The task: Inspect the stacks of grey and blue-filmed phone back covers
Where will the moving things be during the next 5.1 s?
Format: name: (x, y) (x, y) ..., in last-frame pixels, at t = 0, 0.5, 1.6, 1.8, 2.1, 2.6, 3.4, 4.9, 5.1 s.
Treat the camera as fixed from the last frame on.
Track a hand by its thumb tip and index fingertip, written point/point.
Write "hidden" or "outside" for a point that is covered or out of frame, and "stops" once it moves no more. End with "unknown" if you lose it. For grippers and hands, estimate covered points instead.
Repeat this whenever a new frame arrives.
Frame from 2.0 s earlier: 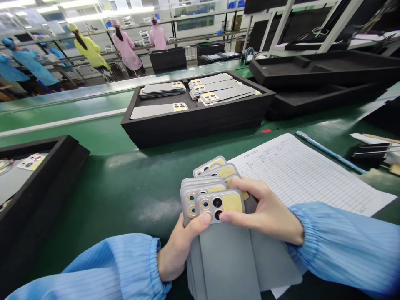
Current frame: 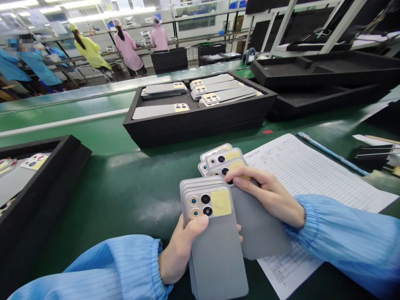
stack of grey phone back covers with blue film: (228, 229) (230, 233) (235, 240) (235, 239) (237, 241) (236, 240) (235, 240) (231, 231) (231, 231)
left hand: (208, 213)/(229, 214) (212, 215)/(224, 202) (220, 219)/(227, 200) (220, 219)/(226, 199) (224, 219)/(229, 197) (220, 219)/(224, 195) (219, 217)/(220, 194) (211, 211)/(220, 199) (214, 212)/(212, 190)
right hand: (234, 178)/(225, 181) (228, 195)/(230, 202) (222, 195)/(236, 211) (223, 194)/(234, 212) (219, 204)/(228, 209) (221, 204)/(236, 209) (223, 202)/(225, 206) (232, 183)/(221, 185) (236, 182)/(224, 200)

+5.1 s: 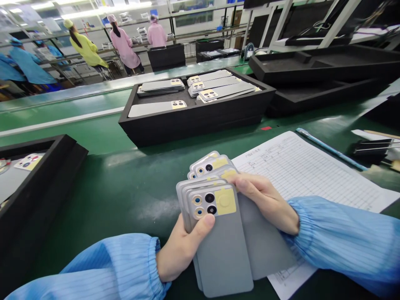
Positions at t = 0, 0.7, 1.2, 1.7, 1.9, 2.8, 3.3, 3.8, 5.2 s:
stack of grey phone back covers with blue film: (229, 229) (230, 234) (230, 235) (232, 235) (234, 237) (235, 237) (229, 218) (231, 212) (230, 229)
left hand: (211, 210)/(210, 188) (203, 210)/(220, 196) (203, 207)/(219, 193) (208, 211)/(210, 188) (211, 214)/(212, 190) (212, 216)/(212, 189) (200, 202)/(205, 188) (210, 209)/(224, 207) (196, 201)/(228, 210)
right hand: (234, 179)/(222, 197) (221, 199)/(227, 204) (221, 199)/(229, 205) (218, 210)/(217, 197) (215, 208)/(220, 202) (224, 191)/(232, 208) (231, 184)/(225, 172) (246, 160)/(241, 138) (224, 198)/(224, 198)

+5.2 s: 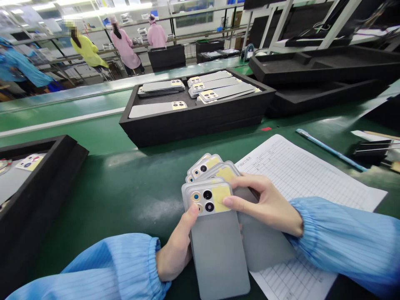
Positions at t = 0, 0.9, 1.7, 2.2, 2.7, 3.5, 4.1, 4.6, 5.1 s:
stack of grey phone back covers with blue film: (230, 229) (243, 208) (233, 226) (222, 193) (179, 184) (205, 193) (135, 183) (200, 275) (212, 266)
left hand: (197, 201)/(228, 210) (217, 216)/(224, 204) (213, 211)/(222, 205) (197, 170)/(174, 159) (169, 168)/(159, 152) (190, 206)/(182, 165) (139, 192)/(159, 163) (178, 240)/(220, 228) (198, 265)/(224, 257)
right hand: (224, 198)/(224, 198) (251, 161)/(242, 156) (232, 183)/(219, 166) (211, 186)/(226, 107) (180, 193)/(147, 160) (225, 203)/(215, 192) (207, 219)/(166, 194) (245, 259)/(249, 218) (220, 246)/(226, 205)

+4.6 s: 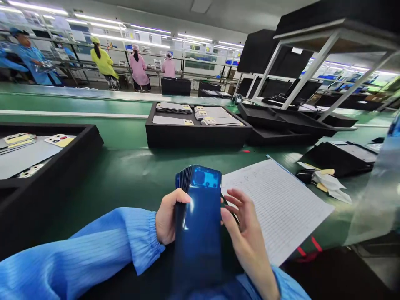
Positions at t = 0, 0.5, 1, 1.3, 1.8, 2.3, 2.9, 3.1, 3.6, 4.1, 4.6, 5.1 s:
stack of grey phone back covers with blue film: (199, 227) (206, 226) (205, 224) (201, 222) (201, 220) (204, 223) (202, 221) (202, 222) (201, 222) (202, 229) (207, 227) (213, 228)
left hand: (189, 200)/(213, 201) (196, 225)/(214, 223) (205, 217)/(217, 213) (194, 217)/(210, 220) (195, 215)/(210, 217) (198, 220)/(215, 220) (195, 215)/(215, 216) (194, 219)/(212, 219) (195, 218)/(210, 216) (192, 214)/(213, 217) (193, 217)/(211, 216) (197, 218)/(211, 213)
right hand: (228, 213)/(232, 195) (213, 211)/(217, 192) (210, 213)/(210, 193) (207, 217)/(210, 192) (208, 216)/(212, 192) (208, 216)/(210, 195) (208, 216)/(208, 196) (208, 217)/(208, 197) (209, 215)/(208, 195) (212, 219)/(215, 200) (221, 214)/(218, 201) (244, 209)/(252, 188)

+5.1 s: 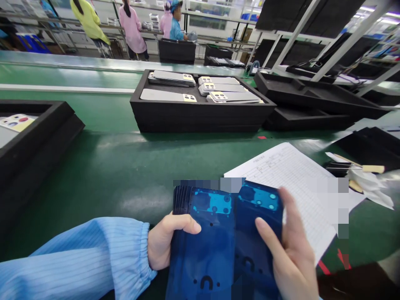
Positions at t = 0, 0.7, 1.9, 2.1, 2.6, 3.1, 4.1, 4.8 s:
stack of grey phone back covers with blue film: (219, 243) (214, 238) (221, 236) (221, 237) (222, 237) (215, 238) (219, 235) (219, 236)
left hand: (198, 231)/(216, 221) (208, 232)/(224, 212) (192, 226)/(226, 219) (192, 227)/(227, 220) (197, 226)/(216, 218) (210, 230)/(225, 213) (192, 225)/(226, 216) (207, 224)/(224, 208)
right hand: (261, 219)/(274, 190) (225, 230)/(225, 213) (278, 218)/(291, 203) (260, 214)/(278, 194) (260, 216)/(254, 203) (224, 233)/(229, 206) (262, 211)/(285, 191) (230, 229)/(236, 207)

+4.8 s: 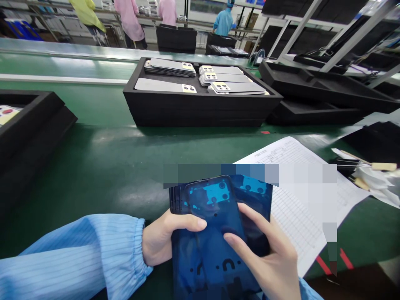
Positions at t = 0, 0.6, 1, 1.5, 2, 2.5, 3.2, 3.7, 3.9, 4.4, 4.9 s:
left hand: (206, 225)/(223, 208) (209, 225)/(224, 206) (192, 220)/(217, 213) (191, 220)/(224, 212) (207, 221)/(221, 201) (210, 223)/(223, 203) (199, 224)/(216, 215) (194, 214)/(216, 210) (195, 212)/(223, 208) (200, 219)/(224, 212) (213, 226)/(222, 201)
right hand: (230, 230)/(237, 206) (228, 230)/(236, 212) (256, 220)/(266, 213) (270, 215)/(269, 196) (240, 226)/(238, 205) (224, 229)/(227, 209) (225, 227)/(228, 213) (247, 218)/(252, 205) (269, 213)/(277, 210) (254, 217)/(267, 196) (226, 237)/(234, 209)

